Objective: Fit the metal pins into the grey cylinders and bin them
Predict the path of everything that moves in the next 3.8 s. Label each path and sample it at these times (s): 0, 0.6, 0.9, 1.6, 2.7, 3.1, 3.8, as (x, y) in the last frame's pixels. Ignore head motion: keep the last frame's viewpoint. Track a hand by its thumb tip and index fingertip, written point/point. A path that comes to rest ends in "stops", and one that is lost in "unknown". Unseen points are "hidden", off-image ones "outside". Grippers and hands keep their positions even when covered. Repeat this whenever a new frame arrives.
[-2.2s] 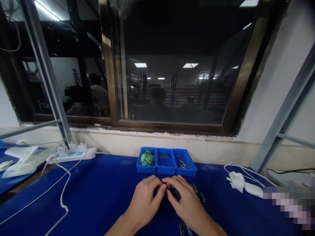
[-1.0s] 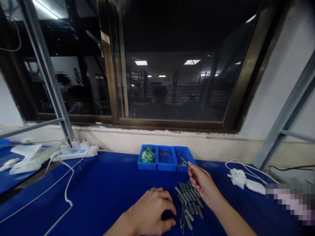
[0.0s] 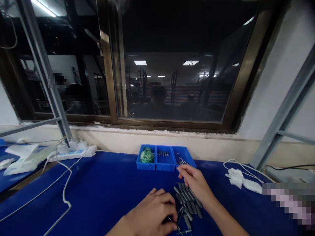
metal pin: (178, 229) (165, 199) (166, 198) (166, 188) (192, 163) hidden hidden
left hand: (176, 235)/(176, 227) (161, 197)/(164, 199) (159, 198)/(164, 199) (160, 184)/(162, 185) (158, 200)/(164, 196) (153, 200)/(159, 198) (158, 189)/(159, 189)
right hand: (177, 167)/(176, 171) (169, 200)/(170, 201) (171, 200)/(171, 202) (173, 191)/(172, 194) (193, 160)/(192, 164) (187, 160)/(187, 165) (164, 184)/(166, 192)

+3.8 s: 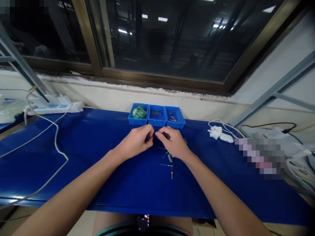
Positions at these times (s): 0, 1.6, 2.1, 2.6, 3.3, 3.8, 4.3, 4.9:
metal pin: (162, 148) (162, 148) (162, 148) (162, 148) (162, 148) (158, 144) (154, 141) (157, 135)
left hand: (149, 138)/(150, 137) (153, 143)/(156, 141) (152, 144)/(155, 141) (152, 147)/(155, 142) (148, 141)/(151, 138) (149, 142)/(152, 139) (152, 142)/(155, 141) (156, 138)/(156, 142)

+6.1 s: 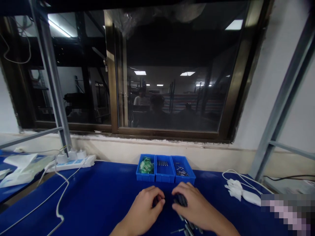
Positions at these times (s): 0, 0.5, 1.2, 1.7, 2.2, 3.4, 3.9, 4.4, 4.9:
metal pin: (177, 231) (177, 231) (177, 231) (177, 231) (177, 231) (177, 231) (177, 231) (174, 219) (171, 208)
grey cylinder: hidden hidden (165, 192) (163, 192) (170, 163) hidden hidden hidden hidden
left hand: (163, 200)/(165, 202) (163, 203)/(166, 201) (166, 194)/(166, 199) (165, 188)/(162, 188) (158, 178)/(157, 180) (158, 180)/(158, 186) (159, 185)/(160, 187) (161, 193)/(162, 194) (159, 189)/(160, 190)
right hand: (176, 202)/(172, 195) (175, 203)/(168, 203) (166, 187)/(166, 188) (163, 195)/(159, 186) (165, 169)/(166, 164) (164, 163)/(165, 160) (167, 159)/(164, 159) (176, 234)/(171, 231) (174, 206)/(172, 205)

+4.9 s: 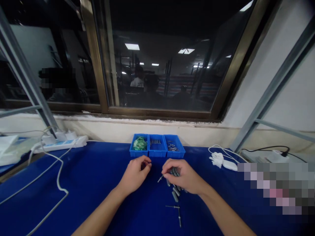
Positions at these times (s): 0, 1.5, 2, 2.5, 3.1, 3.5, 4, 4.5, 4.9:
metal pin: (161, 178) hidden hidden hidden hidden (182, 146) hidden hidden hidden
grey cylinder: hidden (167, 182) (167, 182) (167, 182) (167, 182) (167, 182) (155, 180) hidden hidden
right hand: (164, 176)/(162, 175) (166, 169)/(161, 170) (167, 164)/(162, 165) (170, 164)/(165, 165) (167, 159)/(163, 158) (184, 142)/(186, 149) (172, 171)/(173, 174) (171, 181)/(168, 181) (172, 177)/(170, 179)

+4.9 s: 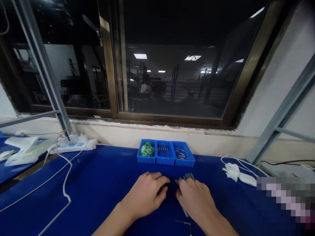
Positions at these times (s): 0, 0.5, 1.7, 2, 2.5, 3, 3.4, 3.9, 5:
metal pin: (184, 222) (184, 222) (184, 222) (184, 222) (175, 230) (165, 180) (165, 177) (182, 158) (188, 159)
metal pin: hidden hidden (194, 151) (192, 166) hidden hidden hidden hidden hidden
left hand: (164, 188)/(170, 185) (164, 191)/(169, 186) (169, 195)/(175, 192) (178, 232)/(179, 222) (166, 222)/(166, 224) (161, 191)/(162, 191) (165, 179)/(162, 180) (168, 178)/(166, 177) (171, 192)/(172, 187)
right hand: (182, 187)/(179, 190) (183, 190)/(182, 193) (198, 153)/(198, 154) (191, 158)/(197, 164) (181, 163)/(181, 163) (168, 183)/(166, 182) (170, 179)/(165, 177) (183, 161)/(180, 154) (189, 155)/(188, 160)

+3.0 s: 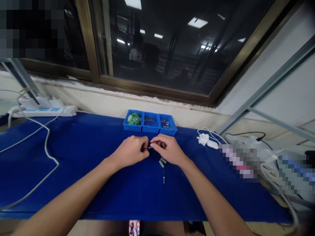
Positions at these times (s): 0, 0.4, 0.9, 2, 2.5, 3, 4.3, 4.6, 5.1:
metal pin: (150, 144) (150, 141) (167, 126) (172, 129) hidden hidden hidden hidden hidden
grey cylinder: (146, 150) (146, 150) (146, 150) (146, 150) (146, 150) (146, 148) (152, 140) (153, 138) (156, 140)
left hand: (145, 151)/(146, 151) (150, 142)/(147, 143) (152, 141)/(150, 140) (154, 151)/(155, 149) (152, 157)/(153, 149) (148, 151)/(150, 146) (155, 138)/(150, 133) (155, 137)/(151, 131) (155, 137)/(154, 133)
right hand: (152, 145)/(150, 144) (154, 142)/(150, 140) (168, 128)/(166, 123) (173, 125)/(172, 129) (173, 126)/(172, 131) (166, 130)/(166, 134) (154, 144)/(150, 137) (154, 143)/(151, 135) (156, 144)/(155, 139)

